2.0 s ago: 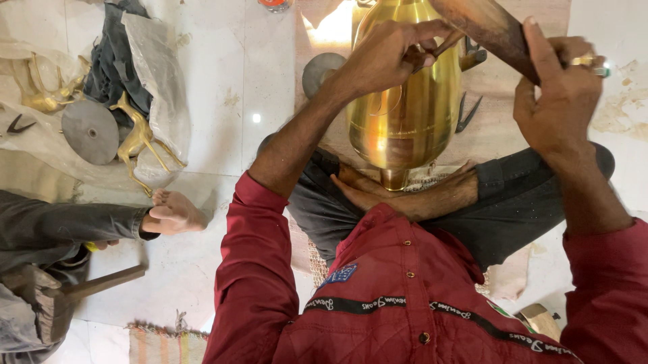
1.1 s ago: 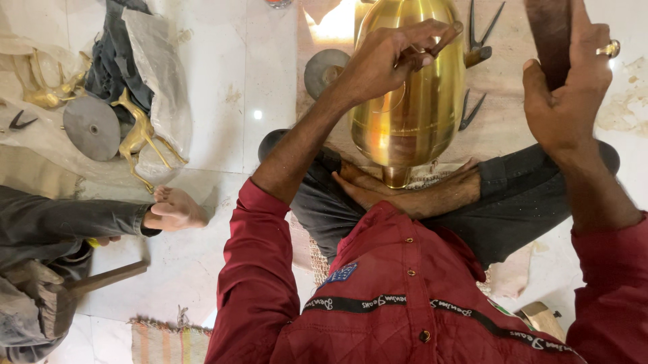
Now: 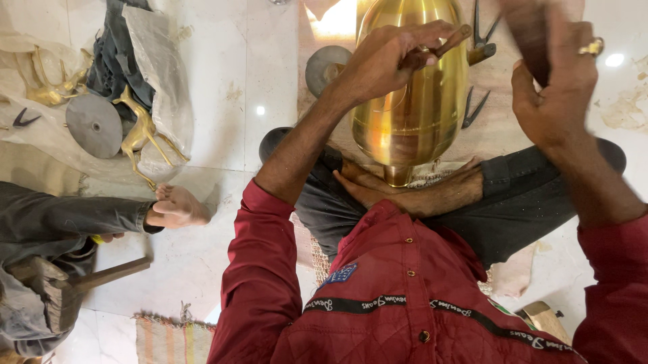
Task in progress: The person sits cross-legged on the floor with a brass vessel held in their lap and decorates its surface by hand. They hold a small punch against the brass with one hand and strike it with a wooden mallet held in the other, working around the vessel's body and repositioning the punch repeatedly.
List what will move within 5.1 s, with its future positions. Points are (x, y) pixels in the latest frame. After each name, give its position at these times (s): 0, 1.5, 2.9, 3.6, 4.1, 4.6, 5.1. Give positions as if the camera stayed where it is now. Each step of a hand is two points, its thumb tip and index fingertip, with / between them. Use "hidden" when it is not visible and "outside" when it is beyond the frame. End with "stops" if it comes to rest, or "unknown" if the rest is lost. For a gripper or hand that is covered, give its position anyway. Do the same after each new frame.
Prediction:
wooden mallet stick: (532, 35) (546, 22) (508, 14) (470, 15) (462, 16) (462, 17) (451, 19)
small metal punch: (451, 41) (448, 33) (432, 37) (426, 44) (423, 46) (420, 49) (416, 52)
left hand: (425, 54)/(450, 20) (422, 55)/(441, 17) (422, 63)/(428, 23) (420, 65)/(419, 29) (419, 67)/(416, 32) (415, 69)/(412, 37) (412, 72)/(409, 40)
right hand: (523, 58)/(547, 12) (535, 57)/outside (529, 45)/(527, 3) (528, 41)/(518, 8) (526, 34)/(513, 8) (526, 36)/(508, 8) (518, 28)/(500, 5)

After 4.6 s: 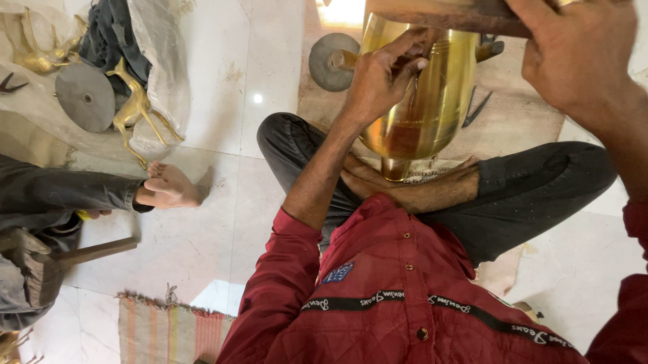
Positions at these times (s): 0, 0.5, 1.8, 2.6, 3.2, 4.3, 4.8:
wooden mallet stick: (471, 15) (460, 16) (477, 21) (446, 30) (448, 23) (472, 21) (449, 23)
small metal punch: (426, 44) (422, 47) (415, 52) (414, 60) (411, 55) (402, 57) (402, 65)
left hand: (419, 64)/(419, 31) (416, 68)/(416, 34) (412, 76)/(412, 40) (413, 78)/(412, 50) (413, 75)/(409, 42) (408, 79)/(399, 48) (406, 83)/(399, 54)
right hand: (532, 39)/(517, 9) (525, 30)/(510, 5) (494, 50)/outside (505, 53)/(483, 17) (512, 50)/(494, 3) (511, 44)/(474, 13) (510, 53)/(489, 11)

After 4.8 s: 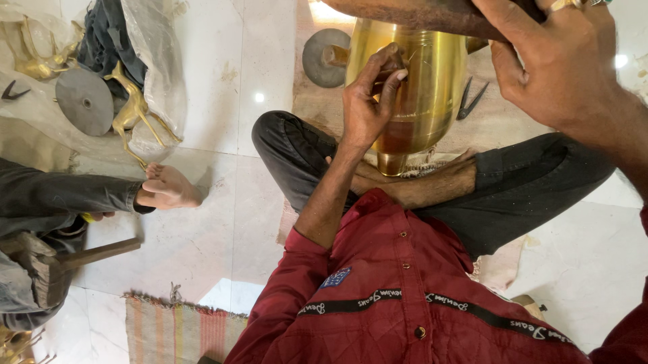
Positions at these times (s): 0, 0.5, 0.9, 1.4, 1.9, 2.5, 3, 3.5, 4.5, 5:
wooden mallet stick: (440, 14) (445, 17) (428, 16) (427, 30) (433, 22) (431, 26) (429, 31) (425, 43) (424, 46) (422, 59)
small metal punch: (397, 59) (399, 61) (397, 64) (399, 62) (396, 61) (392, 63) (391, 67) (390, 75) (388, 79) (386, 90)
left hand: (402, 77)/(394, 47) (402, 79)/(393, 49) (402, 80)/(393, 51) (401, 80)/(398, 53) (401, 80)/(393, 49) (400, 78)/(388, 49) (396, 83)/(385, 54) (395, 85)/(388, 62) (395, 88)/(386, 68) (394, 92)/(388, 74)
right hand: (504, 42)/outside (500, 43)/(482, 5) (501, 42)/(470, 1) (501, 47)/(472, 25) (509, 43)/(464, 16) (499, 38)/(460, 3) (487, 50)/(459, 13) (493, 51)/(453, 25) (489, 57)/(449, 26) (485, 64)/(444, 43)

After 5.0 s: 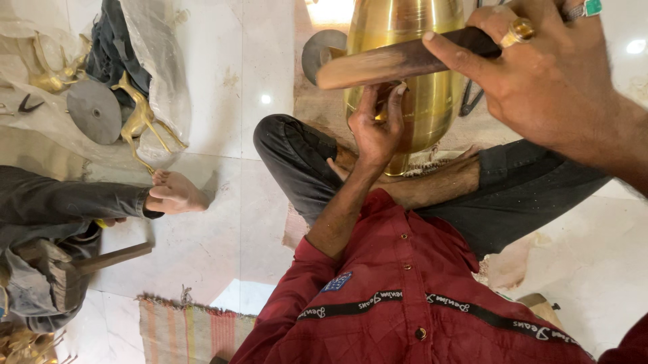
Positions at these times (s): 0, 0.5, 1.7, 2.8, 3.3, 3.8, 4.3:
wooden mallet stick: (420, 57) (424, 56) (419, 67) (422, 68) (424, 70) (426, 71) (426, 78)
small metal punch: (388, 89) (388, 87) (386, 98) (388, 98) (386, 101) (383, 102) (384, 108)
left hand: (396, 90)/(389, 73) (397, 91)/(390, 75) (398, 98)/(390, 80) (396, 99)/(388, 85) (396, 97)/(387, 80) (396, 98)/(388, 87) (397, 101)/(387, 88)
right hand: (485, 60)/(442, 39) (486, 61)/(444, 42) (489, 73)/(441, 54) (484, 73)/(431, 64) (482, 78)/(427, 65) (479, 87)/(431, 65) (474, 92)/(428, 68)

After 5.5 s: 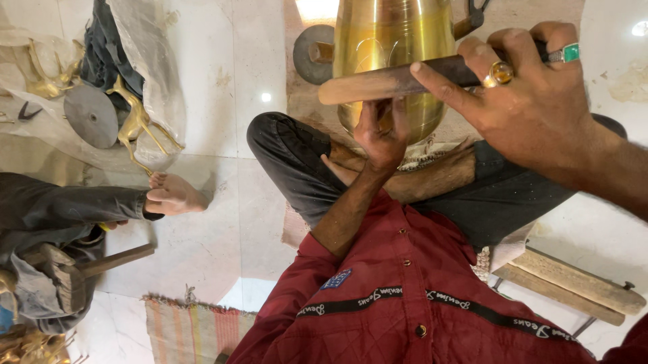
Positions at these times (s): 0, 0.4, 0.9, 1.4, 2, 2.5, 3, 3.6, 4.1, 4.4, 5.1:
wooden mallet stick: (420, 77) (405, 100) (454, 58) (484, 35) (477, 5) (422, 22) (409, 29) (414, 16) (421, 5) (419, 4) (419, 12)
small metal punch: (384, 108) (370, 99) (352, 87) (375, 37) (371, 46) (374, 68) (375, 71) (372, 60) (375, 50) (374, 51) (375, 56)
left hand: (397, 104)/(387, 100) (398, 103)/(391, 95) (367, 88)/(358, 79) (387, 44)/(368, 22) (384, 48)/(368, 32) (387, 55)/(370, 40) (390, 57)/(373, 40) (386, 50)/(373, 34) (388, 45)/(376, 29) (389, 44)/(376, 30) (389, 51)/(378, 35)
right hand: (466, 88)/(422, 72) (458, 94)/(418, 80) (513, 80)/(498, 51) (518, 69)/(513, 34) (558, 26)/(515, 6) (473, 39)/(440, 22) (474, 36)/(434, 25) (477, 30)/(436, 7) (492, 25)/outside (509, 26)/outside (509, 30)/(460, 14)

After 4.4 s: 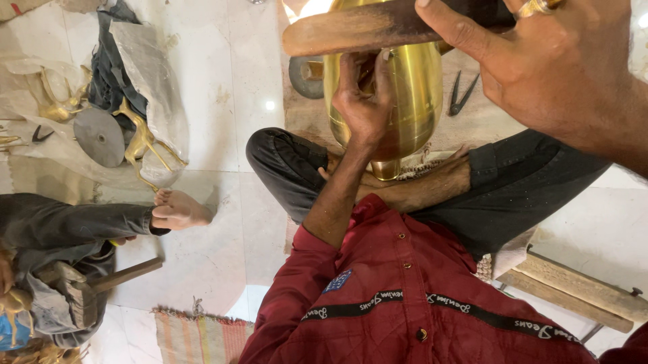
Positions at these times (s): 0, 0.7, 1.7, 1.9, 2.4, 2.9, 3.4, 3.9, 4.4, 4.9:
wooden mallet stick: (405, 22) (405, 29) (389, 17) (401, 15) (408, 10) (412, 12) (419, 11) (432, 4) outside outside
small metal punch: (368, 64) (369, 68) (370, 54) (370, 51) (382, 41) (371, 44) (375, 49) (374, 41) (372, 34) (380, 35)
left hand: (382, 56)/(368, 43) (383, 62)/(371, 47) (381, 57)/(367, 39) (381, 56)/(369, 37) (387, 54)/(378, 32) (381, 57)/(368, 35) (384, 57)/(371, 38) (384, 54)/(367, 26) (381, 51)/(365, 16) (385, 51)/(373, 15)
right hand: (494, 39)/(444, 15) (495, 42)/(444, 31) (494, 35)/outside (495, 35)/outside (505, 26)/(470, 2) (520, 28)/(472, 4) (502, 26)/(454, 11) (490, 28)/outside (497, 14)/outside (492, 4)/outside

